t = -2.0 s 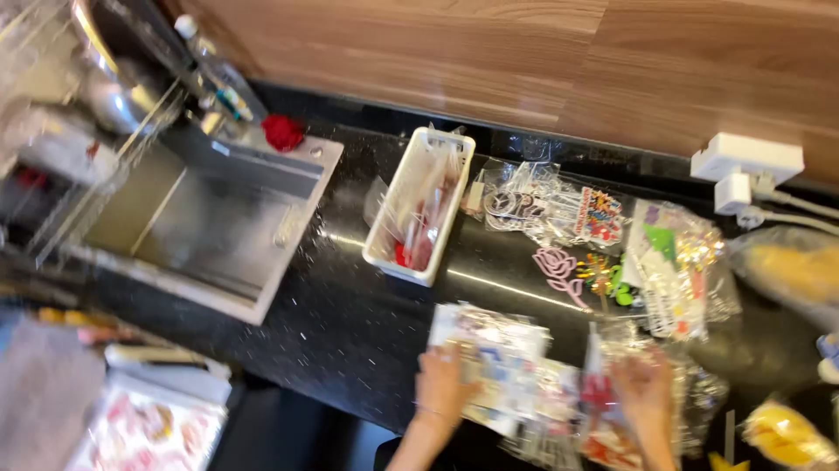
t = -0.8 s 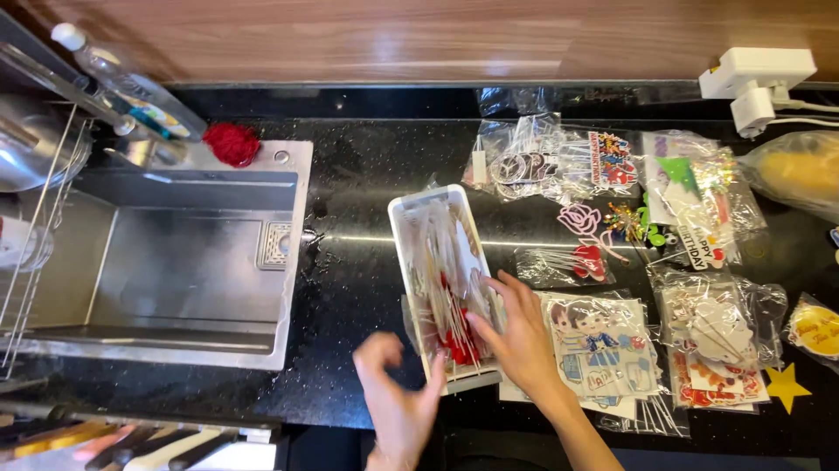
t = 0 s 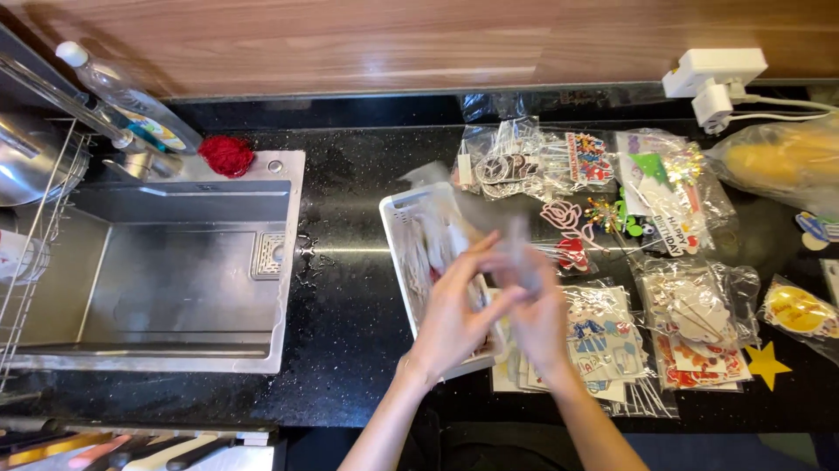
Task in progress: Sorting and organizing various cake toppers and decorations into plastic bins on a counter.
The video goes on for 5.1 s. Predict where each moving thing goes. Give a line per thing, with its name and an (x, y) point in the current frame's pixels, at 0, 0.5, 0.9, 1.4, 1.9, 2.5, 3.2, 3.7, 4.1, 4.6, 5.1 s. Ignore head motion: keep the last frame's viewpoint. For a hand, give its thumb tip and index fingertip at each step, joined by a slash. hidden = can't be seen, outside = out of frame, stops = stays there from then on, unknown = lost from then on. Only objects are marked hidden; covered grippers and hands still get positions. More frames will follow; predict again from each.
bunch of bagged heart and round picks: (492, 235) (540, 233) (507, 243) stops
clear packet with white topper: hidden hidden hidden (408, 250) (545, 273) (564, 256) (564, 256) (564, 256) (564, 256) hidden hidden
bundle of bagged star and figure toppers: hidden hidden hidden hidden hidden (437, 259) (431, 249) (439, 250) (436, 248) (612, 232) (621, 254)
left hand: (526, 295)/(510, 259) (449, 272)/(447, 254) (435, 295)/(430, 279) (406, 267)/(408, 269) (420, 302)/(431, 305) (427, 274)/(406, 260) (411, 284)/(396, 268) (425, 295)/(413, 279) (427, 306)/(403, 273) (417, 298)/(397, 271) (482, 282)/(429, 258)
right hand: (493, 282)/(503, 249) (539, 239)/(558, 242) (547, 243)/(600, 227) (456, 342)/(462, 328) (576, 272)/(578, 257) (495, 299)/(497, 284) (405, 285)/(454, 233) (417, 281)/(428, 225) (416, 275)/(418, 240) (621, 233)/(631, 237) (629, 248)/(689, 243)

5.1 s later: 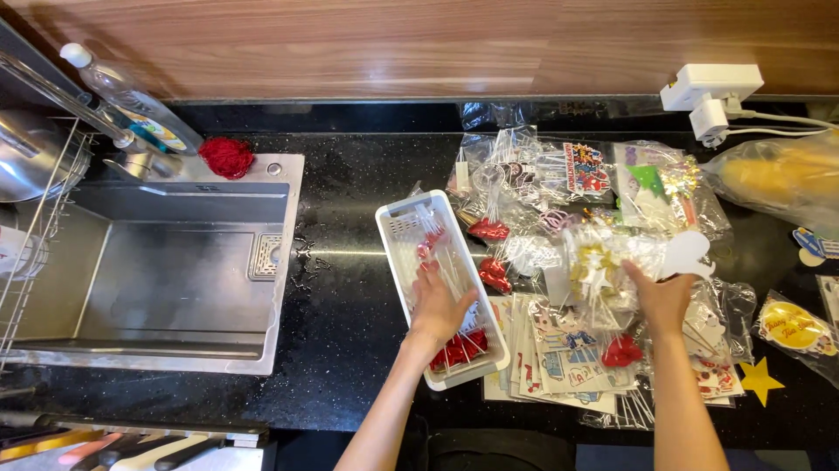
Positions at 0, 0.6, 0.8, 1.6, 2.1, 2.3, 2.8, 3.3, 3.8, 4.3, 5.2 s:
white perforated plastic basket: (442, 289) (442, 289) (442, 289) (442, 289) (444, 290) (443, 289) (437, 291) (419, 288) stops
bundle of bagged star and figure toppers: (616, 268) (599, 264) stops
packet of white star picks: (465, 304) (462, 306) (459, 302) (584, 281) (591, 285) (591, 285) (591, 285) hidden hidden hidden hidden
bunch of red heart picks: (459, 345) (459, 345) (459, 345) (459, 345) (461, 323) (462, 322) (450, 302) (597, 277) (589, 286) (602, 294) (602, 294)
left hand: (477, 292)/(426, 265) (466, 273)/(441, 282) (446, 283)/(426, 262) (408, 288)/(386, 288) (419, 304)/(412, 313) (418, 303)/(411, 311) (415, 307)/(410, 312) (396, 285)/(387, 273) (441, 321)/(444, 307) (441, 291)/(443, 271) (437, 288)/(432, 295)
right hand: (625, 262)/(686, 258) (476, 341)/(469, 319) (460, 346)/(460, 318) (566, 293)/(566, 269) (440, 308)/(438, 278) (446, 305)/(443, 272) (425, 299)/(444, 284) (569, 260)/(587, 254) (567, 274)/(581, 263) (499, 330)/(497, 325) (467, 334)/(461, 314)

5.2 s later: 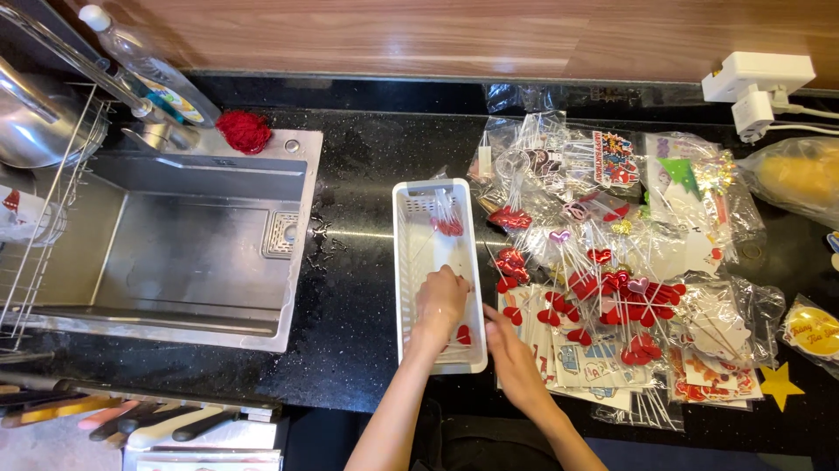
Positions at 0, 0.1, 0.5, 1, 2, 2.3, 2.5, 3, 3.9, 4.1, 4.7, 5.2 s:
white perforated plastic basket: (439, 277) (439, 277) (439, 277) (439, 277) (439, 277) (439, 277) (439, 277) (439, 277) (296, 224) (277, 181) (306, 166) (344, 199)
small packet of red heart picks: (447, 218) (447, 218) (447, 218) (447, 218) (439, 219) (509, 285) (586, 301) (540, 287) stops
single red heart pick: (468, 285) (471, 280) (504, 285) (504, 285) (504, 285) (504, 285) (504, 285) (504, 285) hidden hidden hidden hidden
shiny red heart pick: (464, 335) (464, 335) (462, 333) (552, 297) (559, 302) (559, 302) (559, 302) (559, 302) hidden hidden hidden hidden
left hand: (457, 278)/(451, 285) (472, 279)/(464, 290) (437, 332)/(444, 330) (432, 319)/(441, 303) (450, 233)/(440, 242) (519, 310)/(488, 311) (488, 307)/(518, 284) (421, 246)/(445, 226) (220, 277)/(241, 277) (184, 250)/(223, 215) (191, 174)/(223, 177) (278, 201)/(277, 221)
right hand: (491, 328)/(483, 306) (516, 316)/(502, 299) (560, 311)/(548, 296) (552, 312)/(544, 298) (553, 318)/(545, 304) (547, 313)/(522, 295) (563, 289)/(563, 277) (547, 327)/(551, 312) (551, 310)/(543, 299) (523, 307)/(514, 296) (536, 297)/(530, 287) (520, 288)/(512, 277)

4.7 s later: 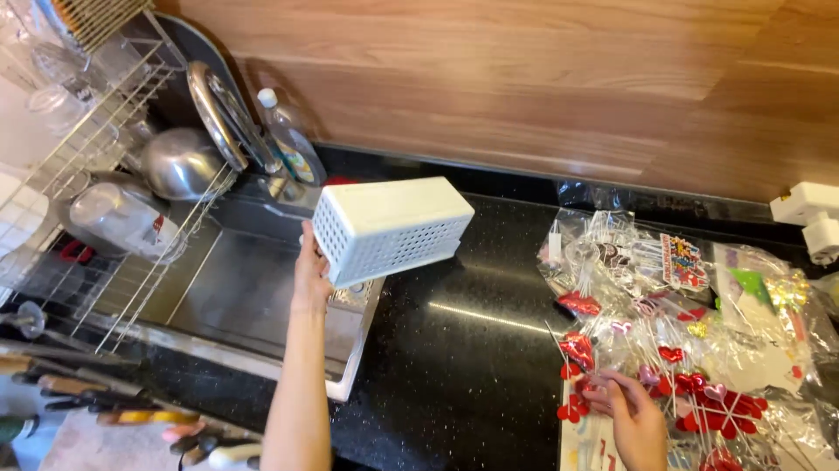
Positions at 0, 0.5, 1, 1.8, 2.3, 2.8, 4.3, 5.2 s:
white perforated plastic basket: (392, 229) (430, 262) (487, 355) (468, 347) stops
bundle of bagged star and figure toppers: (718, 360) (718, 360) (718, 360) (718, 360) (718, 360) (718, 360) (781, 305) (809, 302)
bunch of red heart picks: (708, 400) (708, 400) (708, 400) (708, 400) (708, 400) (708, 400) (730, 337) (759, 326)
stack of flat cartoon topper packets: (606, 445) (606, 445) (606, 445) (606, 445) (606, 445) (606, 445) (754, 400) (775, 388)
stack of white and red topper packets: (804, 465) (804, 465) (804, 465) (804, 465) (804, 465) (804, 465) outside outside
pile of bagged superhero toppers: (632, 256) (632, 256) (632, 256) (632, 256) (632, 256) (632, 256) (654, 240) (659, 245)
birthday topper packets with green tree: (763, 296) (763, 296) (763, 296) (763, 296) (763, 296) (763, 296) (806, 264) (814, 260)
left hand: (307, 224)/(328, 229) (385, 256)/(383, 272) outside/(519, 436) (675, 459)/(679, 437) unknown
right hand: (611, 383)/(603, 372) (599, 370)/(588, 358) (544, 396)/(546, 370) outside/(698, 463) outside outside (756, 433)/(807, 398) outside

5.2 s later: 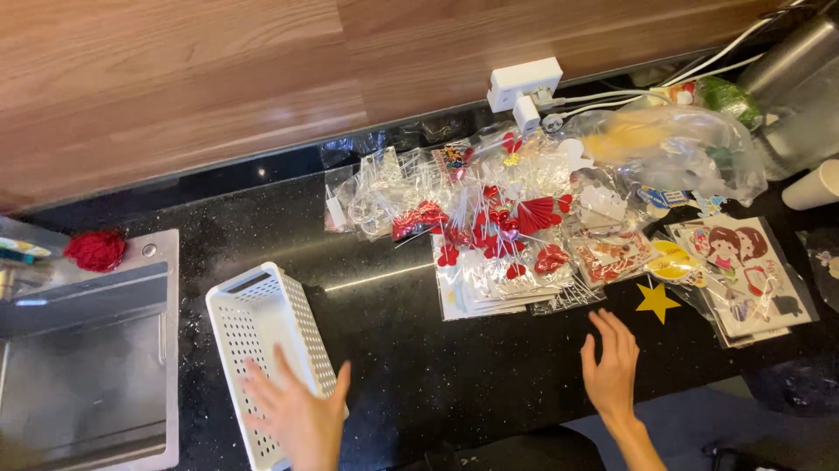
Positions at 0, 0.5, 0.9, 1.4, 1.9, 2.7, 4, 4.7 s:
white perforated plastic basket: (273, 362) (273, 266) hidden hidden hidden hidden hidden hidden
left hand: (356, 366)/(283, 346) (300, 294)/(290, 272) unknown
right hand: (589, 338)/(591, 315) (632, 420)/(640, 399) outside outside outside outside outside outside

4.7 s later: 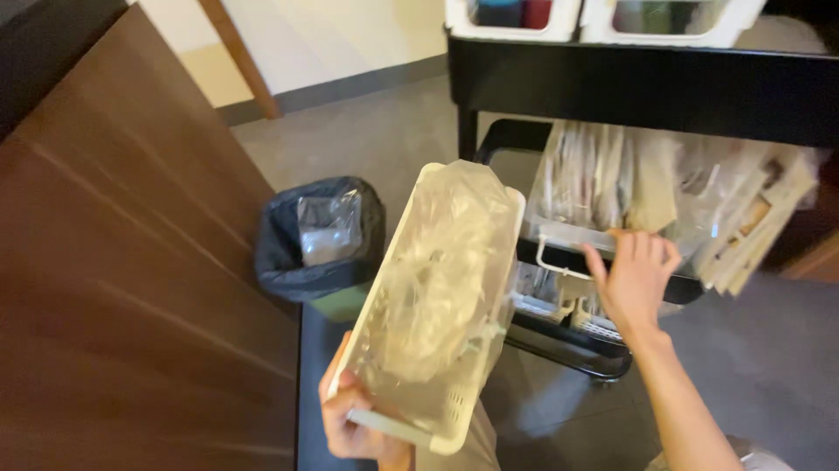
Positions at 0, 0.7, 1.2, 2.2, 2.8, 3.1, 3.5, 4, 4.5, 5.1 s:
white perforated plastic basket: (430, 307) (319, 230) hidden hidden hidden hidden hidden hidden hidden hidden
knotted clear bag of decorations: (442, 268) (331, 193) hidden hidden hidden hidden hidden hidden hidden hidden
left hand: (349, 363)/(367, 388) outside unknown

